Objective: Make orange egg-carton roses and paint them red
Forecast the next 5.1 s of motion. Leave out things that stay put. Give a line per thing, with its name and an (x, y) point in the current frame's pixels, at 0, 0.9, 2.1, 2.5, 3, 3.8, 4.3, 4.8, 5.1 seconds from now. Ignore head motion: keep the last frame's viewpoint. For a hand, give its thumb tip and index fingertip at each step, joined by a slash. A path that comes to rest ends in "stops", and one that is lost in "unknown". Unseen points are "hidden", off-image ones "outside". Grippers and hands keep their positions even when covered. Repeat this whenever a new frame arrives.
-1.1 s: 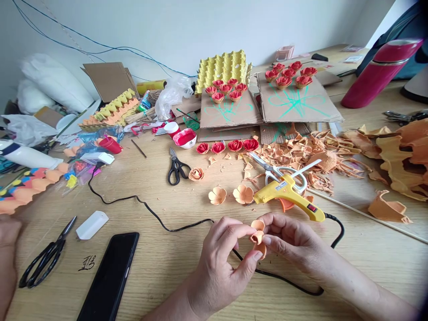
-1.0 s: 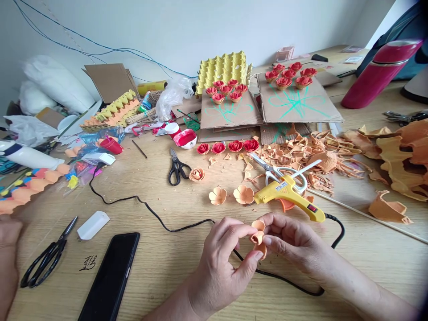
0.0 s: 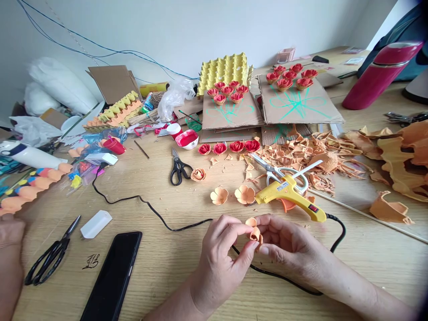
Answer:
orange egg-carton rose bud: (255, 235) (258, 237) (252, 241) (253, 241) (254, 235) (241, 221) (234, 215) (234, 213) (243, 213)
yellow hot glue gun: (288, 192) (288, 192) (288, 192) (288, 192) (288, 192) (285, 190) (283, 189) (290, 178) (294, 175)
left hand: (249, 237)/(255, 236) (263, 250)/(258, 223) (258, 244)/(262, 236) (257, 249)/(260, 244) (252, 239)/(261, 230) (237, 225)/(246, 214) (238, 217)/(239, 211) (242, 217)/(238, 207) (253, 219)/(246, 208)
right hand: (258, 245)/(248, 233) (256, 248)/(252, 242) (264, 244)/(249, 241) (264, 243)/(261, 251) (279, 229)/(273, 237) (284, 205)/(294, 190) (281, 206)/(290, 190) (288, 197)/(293, 185) (289, 196)/(298, 186)

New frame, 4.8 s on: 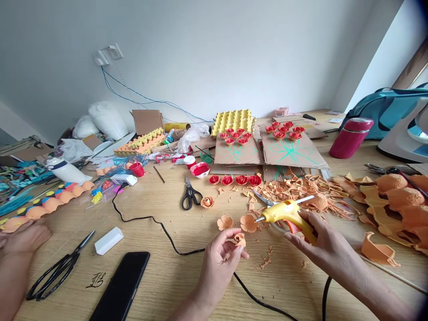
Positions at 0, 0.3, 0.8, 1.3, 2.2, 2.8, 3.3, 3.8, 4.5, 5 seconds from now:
orange egg-carton rose bud: (239, 240) (247, 238) (243, 229) (243, 231) (243, 232) (237, 228) (255, 244) (237, 220) (245, 235) (245, 231)
yellow hot glue gun: (288, 212) (290, 210) (289, 211) (286, 214) (294, 216) (297, 209) (297, 207) (296, 207) (299, 214) (296, 216)
left hand: (246, 243)/(243, 235) (255, 243)/(250, 235) (247, 231)/(244, 223) (247, 234)/(242, 226) (239, 238)/(242, 231) (242, 229)/(235, 223) (254, 249)/(260, 241) (239, 222)/(235, 219) (242, 242)/(249, 233) (247, 237)/(244, 226)
right hand: (287, 230)/(292, 219) (287, 228)/(295, 220) (287, 230)/(295, 217) (284, 234)/(291, 221) (289, 233)/(299, 219) (291, 232)/(300, 218) (294, 229)/(293, 223) (295, 227)/(293, 228) (295, 229)/(291, 235) (309, 236)/(288, 243)

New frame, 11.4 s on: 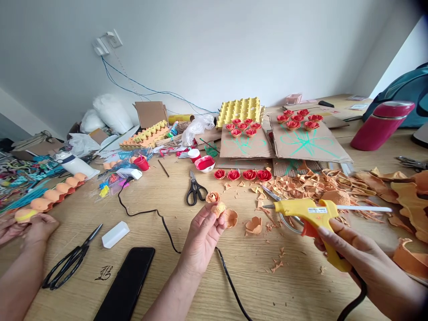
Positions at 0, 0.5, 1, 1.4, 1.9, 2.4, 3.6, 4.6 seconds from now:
orange egg-carton rose bud: (219, 210) (239, 224) (260, 247) (276, 262) (288, 252) (299, 242) (295, 248) (309, 271)
yellow hot glue gun: (316, 216) (310, 209) (304, 214) stops
orange egg-carton petal cup: (253, 226) (253, 226) (253, 226) (253, 226) (255, 225) (258, 232) (261, 253) (284, 291)
orange egg-carton petal cup: (230, 218) (230, 218) (230, 218) (230, 218) (230, 218) (230, 218) (230, 219) (260, 245)
left hand: (216, 212)/(217, 206) (243, 227)/(238, 216) (259, 251)/(269, 239) (274, 265)/(275, 257) (252, 235)/(255, 224) (248, 234)/(252, 225) (231, 224)/(231, 204) outside/(293, 279)
right hand: (315, 227)/(314, 239) (310, 219)/(321, 230) (306, 230)/(312, 226) (281, 271)/(272, 257) (296, 259)/(284, 247) (307, 246)/(296, 234) (304, 254)/(295, 240) (318, 279)/(306, 264)

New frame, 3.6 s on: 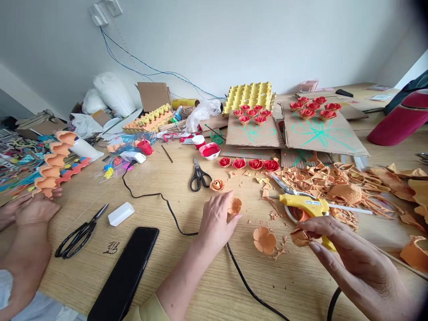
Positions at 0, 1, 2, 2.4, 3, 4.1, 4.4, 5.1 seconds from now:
orange egg-carton rose bud: (300, 237) (314, 259) (283, 275) stops
orange egg-carton petal cup: (264, 240) (283, 275) (280, 278) (278, 279) (277, 279) (280, 276) (282, 276) (283, 276)
orange egg-carton petal cup: (234, 206) (263, 231) stops
left hand: (234, 211)/(235, 191) (291, 311)/(293, 265) (294, 298)/(289, 258) (296, 301)/(290, 257) (296, 298)/(290, 256) (296, 299)/(291, 259) (294, 296)/(291, 259) (291, 298)/(288, 277)
right hand: (310, 243)/(301, 229) (323, 268)/(312, 253) (295, 284)/(277, 271) (293, 283)/(277, 273) (290, 281)/(272, 269) (290, 280)/(278, 275) (292, 281)/(278, 265) (309, 269)/(294, 259)

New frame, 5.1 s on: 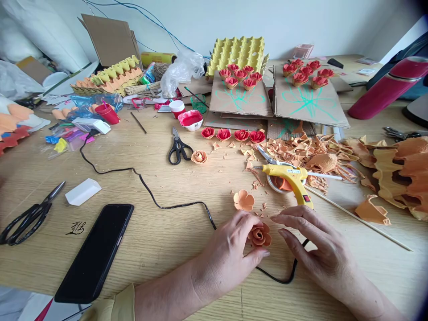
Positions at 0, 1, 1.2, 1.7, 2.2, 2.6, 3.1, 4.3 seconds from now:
orange egg-carton rose bud: (259, 235) (263, 234) (263, 233) (260, 229) (264, 227) (263, 225) (261, 224) (257, 222)
orange egg-carton petal cup: (259, 237) (263, 236) (263, 235) (261, 230) (264, 229) (263, 227) (260, 226) (257, 224)
left hand: (265, 254)/(264, 238) (270, 254)/(267, 232) (265, 249)/(269, 233) (261, 236)/(264, 227) (268, 245)/(271, 224) (262, 243)/(266, 212) (268, 243)/(262, 211) (260, 238)/(260, 213)
right hand: (283, 229)/(271, 223) (273, 226)/(269, 229) (275, 226)/(272, 228) (271, 232)/(270, 232) (277, 232)/(271, 225) (279, 230)/(272, 220) (289, 224)/(283, 215) (300, 193)/(302, 181)

